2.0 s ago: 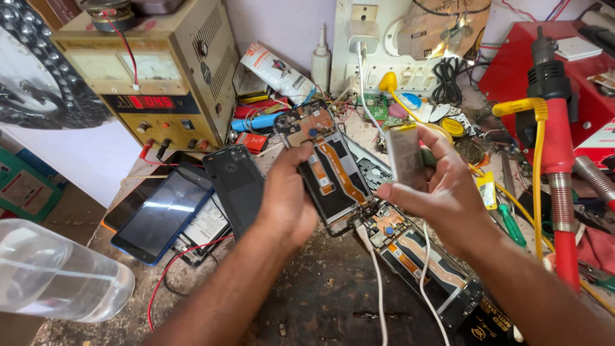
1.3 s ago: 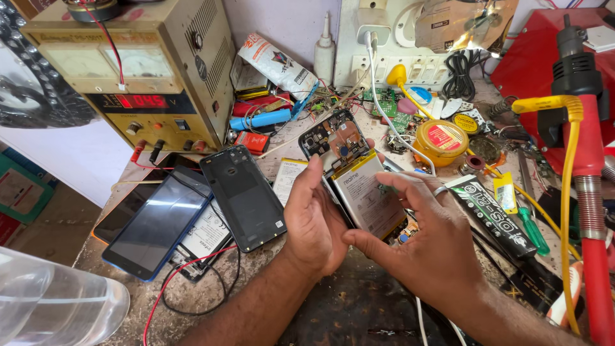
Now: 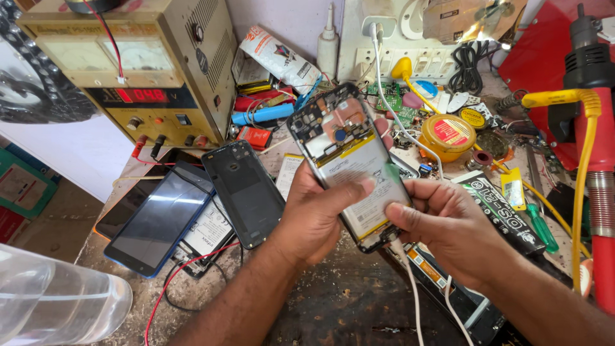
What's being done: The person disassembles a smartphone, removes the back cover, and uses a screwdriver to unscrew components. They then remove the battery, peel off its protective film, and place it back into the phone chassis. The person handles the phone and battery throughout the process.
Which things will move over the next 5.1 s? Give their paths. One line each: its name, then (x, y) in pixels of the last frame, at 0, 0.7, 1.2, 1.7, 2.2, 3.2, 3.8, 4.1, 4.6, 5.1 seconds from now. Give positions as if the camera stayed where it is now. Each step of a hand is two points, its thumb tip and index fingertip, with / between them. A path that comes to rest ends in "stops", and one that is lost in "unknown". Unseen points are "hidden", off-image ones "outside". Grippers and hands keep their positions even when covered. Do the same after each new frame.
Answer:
opened black smartphone: (351, 167) (361, 167) (368, 174) (383, 214) (380, 224) (377, 216) (378, 217) (386, 216) (385, 216) (381, 218)
silver battery with yellow edges: (363, 188) (376, 186) (381, 193) (391, 239) (384, 247) (386, 243) (389, 243) (396, 239) (393, 232) (391, 237)
left hand: (369, 182)/(362, 124) (356, 169)/(356, 176) (361, 176)/(366, 171) (386, 211)/(401, 185) (382, 216)/(399, 184) (383, 210)/(386, 204) (383, 209)/(388, 201) (383, 190)/(391, 190) (365, 177)/(379, 188) (360, 176)/(374, 190)
right hand: (395, 207)/(379, 196) (394, 221)/(382, 186) (381, 239)/(384, 186) (409, 200)/(412, 171) (403, 205)/(404, 179) (413, 203)/(395, 180) (409, 203)/(393, 181) (413, 198)/(397, 177) (409, 193)/(397, 178) (401, 198)/(390, 180)

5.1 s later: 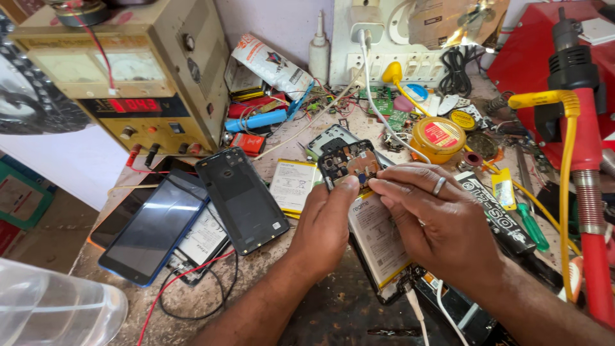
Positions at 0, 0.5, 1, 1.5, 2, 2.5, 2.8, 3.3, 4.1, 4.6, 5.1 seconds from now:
opened black smartphone: (369, 221) (369, 221) (367, 202) (356, 201) (346, 214) (352, 221) stops
silver battery with yellow edges: (379, 239) (378, 242) (381, 222) hidden hidden hidden hidden hidden hidden hidden hidden
left hand: (348, 180)/(363, 194) (356, 193)/(369, 198) (355, 180)/(368, 191) (338, 159)/(340, 156) (359, 167)/(346, 164) (373, 176)/(356, 168) (375, 177)/(355, 165) (374, 178)/(353, 164) (377, 178)/(352, 162) (378, 177)/(354, 162) (380, 178)/(357, 165)
right hand: (387, 202)/(376, 184) (397, 210)/(378, 185) (382, 217)/(370, 177) (373, 260)/(361, 192) (383, 212)/(371, 202) (389, 210)/(379, 209) (390, 210)/(379, 211) (390, 210)/(380, 210) (391, 211)/(383, 213) stops

